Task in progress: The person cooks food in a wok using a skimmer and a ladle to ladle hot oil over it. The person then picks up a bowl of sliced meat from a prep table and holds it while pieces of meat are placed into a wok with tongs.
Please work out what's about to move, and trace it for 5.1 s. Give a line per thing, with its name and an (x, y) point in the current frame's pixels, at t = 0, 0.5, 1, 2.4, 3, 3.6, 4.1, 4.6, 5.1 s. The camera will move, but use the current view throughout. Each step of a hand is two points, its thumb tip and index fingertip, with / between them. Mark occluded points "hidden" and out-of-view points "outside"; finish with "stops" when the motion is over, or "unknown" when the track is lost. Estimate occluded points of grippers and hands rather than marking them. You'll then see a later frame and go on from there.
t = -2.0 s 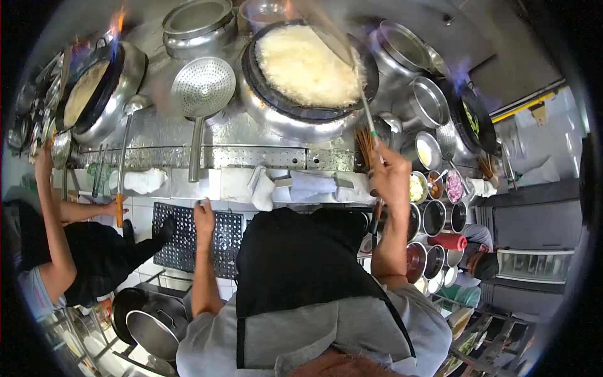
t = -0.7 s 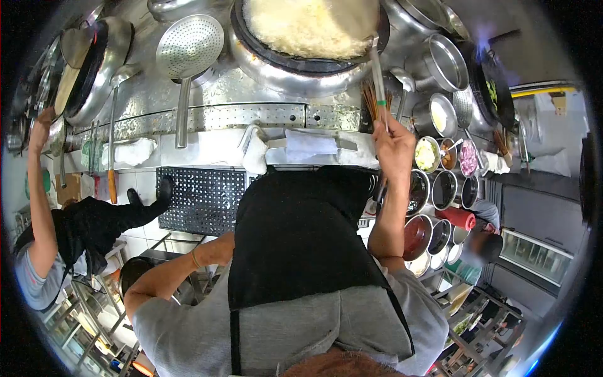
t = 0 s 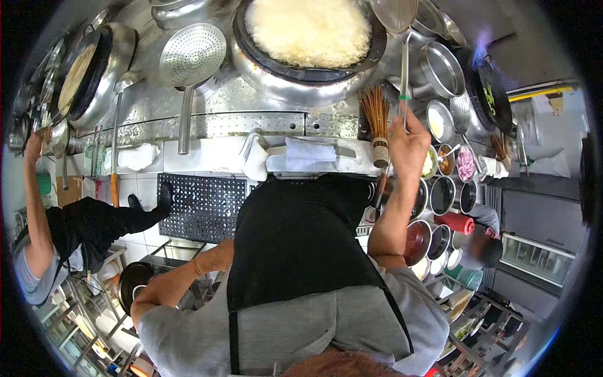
mesh skimmer with green band: (398, 19) (386, 7) (361, 4) (346, 27) (361, 39) (355, 22) (380, 21) (402, 9) (372, 15)
left hand: (243, 263)/(256, 254) (330, 97)/(326, 84) (339, 65)/(328, 74) (338, 63)/(329, 71) (339, 63)/(328, 72) (339, 65)/(332, 72) (340, 64)/(330, 73) (339, 77)/(329, 74) (336, 74)/(325, 72)
right hand: (394, 118)/(397, 104) (396, 113)/(399, 97) (385, 79)/(387, 67) (370, 105)/(369, 91) (380, 115)/(380, 103) (370, 113)/(371, 99) (386, 114)/(385, 102) (405, 94)/(407, 83) (374, 79)/(374, 77)

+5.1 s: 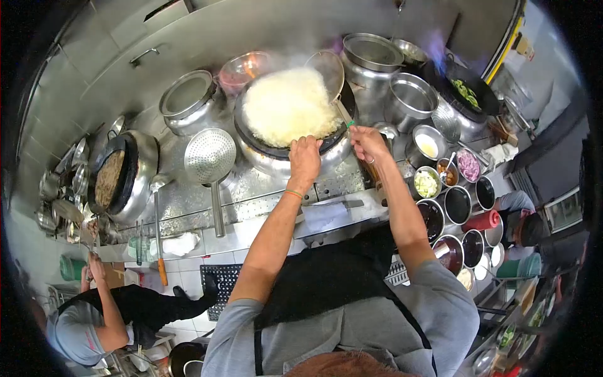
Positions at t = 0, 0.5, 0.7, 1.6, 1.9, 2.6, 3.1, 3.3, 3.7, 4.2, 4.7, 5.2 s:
mesh skimmer with green band: (329, 83) (307, 56) (304, 91) (304, 99) (306, 73) (290, 96) (336, 86) (327, 74) (315, 72) (280, 97) (337, 63) (324, 97)
black wok of frying oil: (293, 107) (288, 108) (286, 108) (288, 107) (286, 109) (289, 109) (286, 111) stops
right hand: (351, 134)/(350, 133) (359, 136)/(355, 123) (356, 146)/(351, 136) (351, 166)/(347, 158) (355, 158)/(352, 147) (353, 165)/(348, 157) (369, 156)/(366, 144) (368, 152)/(365, 140) (363, 118)/(358, 107) (349, 130)/(339, 121) (377, 123)/(375, 113) (353, 141)/(350, 136)

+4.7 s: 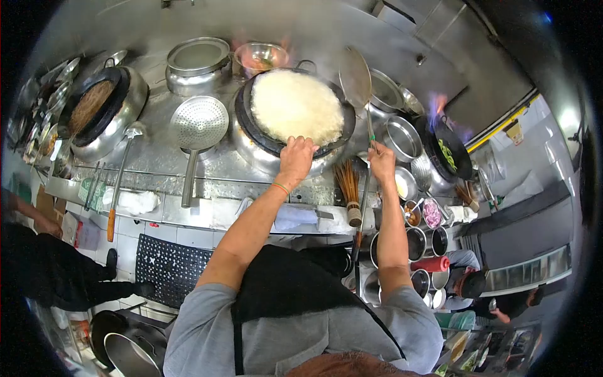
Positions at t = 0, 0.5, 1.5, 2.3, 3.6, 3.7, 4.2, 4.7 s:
mesh skimmer with green band: (358, 87) (334, 111) (335, 75) (314, 106) (340, 108) (354, 91) (337, 81) (322, 82)
left hand: (317, 148)/(309, 148) (317, 148)/(309, 149) (320, 149)/(311, 149) (319, 148)/(312, 149) (300, 171)/(308, 145) stops
right hand: (371, 150)/(372, 142) (343, 159)/(343, 154) (353, 167)/(353, 155) (341, 174)/(337, 166) (353, 193)/(353, 181) (360, 187)/(361, 175) (353, 175)/(351, 164) (344, 168)/(341, 158)

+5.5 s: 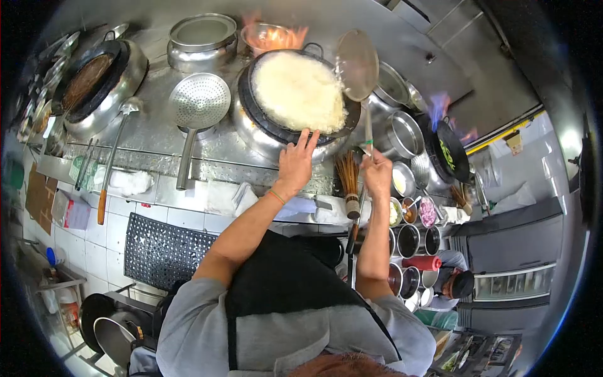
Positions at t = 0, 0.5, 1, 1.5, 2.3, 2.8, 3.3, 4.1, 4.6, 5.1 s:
mesh skimmer with green band: (360, 75) (348, 91) (341, 83) (357, 70) (325, 89) (346, 86) (341, 82) (346, 78) (352, 84) (353, 84)
right hand: (365, 158)/(364, 148) (354, 146)/(354, 142) (351, 143)/(349, 136) (369, 144)/(368, 134) (345, 139)/(340, 132) (359, 157)/(356, 149) (356, 165)/(355, 153) (353, 162)/(354, 151) (369, 155)/(369, 143) (369, 163)/(370, 151)

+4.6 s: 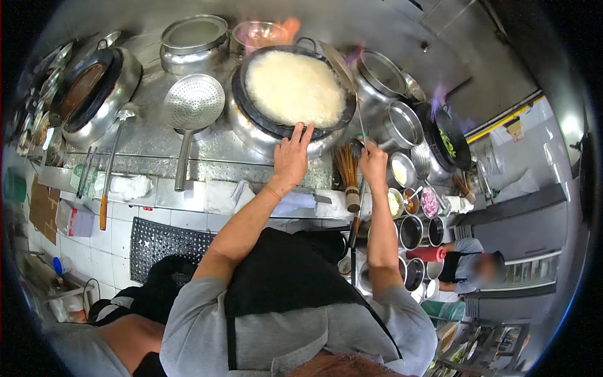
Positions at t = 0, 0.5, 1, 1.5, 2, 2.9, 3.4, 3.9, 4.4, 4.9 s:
mesh skimmer with green band: (344, 75) (346, 76) (350, 75) (348, 111) (365, 132) (365, 65) (408, 125) stops
steel ladle with dark wooden handle: (363, 187) (363, 187) (363, 187) (363, 187) (363, 187) (363, 187) (363, 187) (389, 154) (360, 125) (360, 130)
right hand: (366, 147)/(366, 135) (366, 155)/(366, 143) (366, 163)/(369, 153) (358, 210)/(360, 202) (368, 235)/(371, 225) (362, 145)/(363, 136) (413, 165)/(407, 159) (343, 233)/(357, 226) (368, 232)/(371, 229) (423, 214)/(426, 192)

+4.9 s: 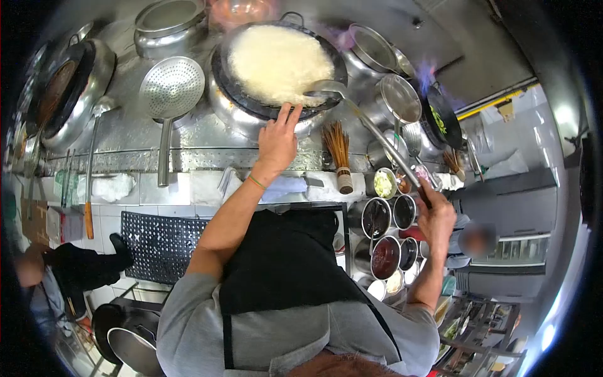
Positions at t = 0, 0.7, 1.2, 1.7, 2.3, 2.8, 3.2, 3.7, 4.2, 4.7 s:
steel ladle with dark wooden handle: (366, 121) (343, 117) (326, 94) (312, 76) (300, 82) (322, 70) (335, 57) (325, 92) (327, 80) (347, 72)
right hand: (422, 200)/(425, 179) (372, 169)/(373, 148) (346, 139)/(348, 121) (326, 111)/(329, 101) (335, 124)/(330, 107) (359, 125)/(363, 105) (356, 101)/(360, 85) (340, 111)/(336, 113) (359, 119)/(353, 117) (363, 129)/(371, 111)

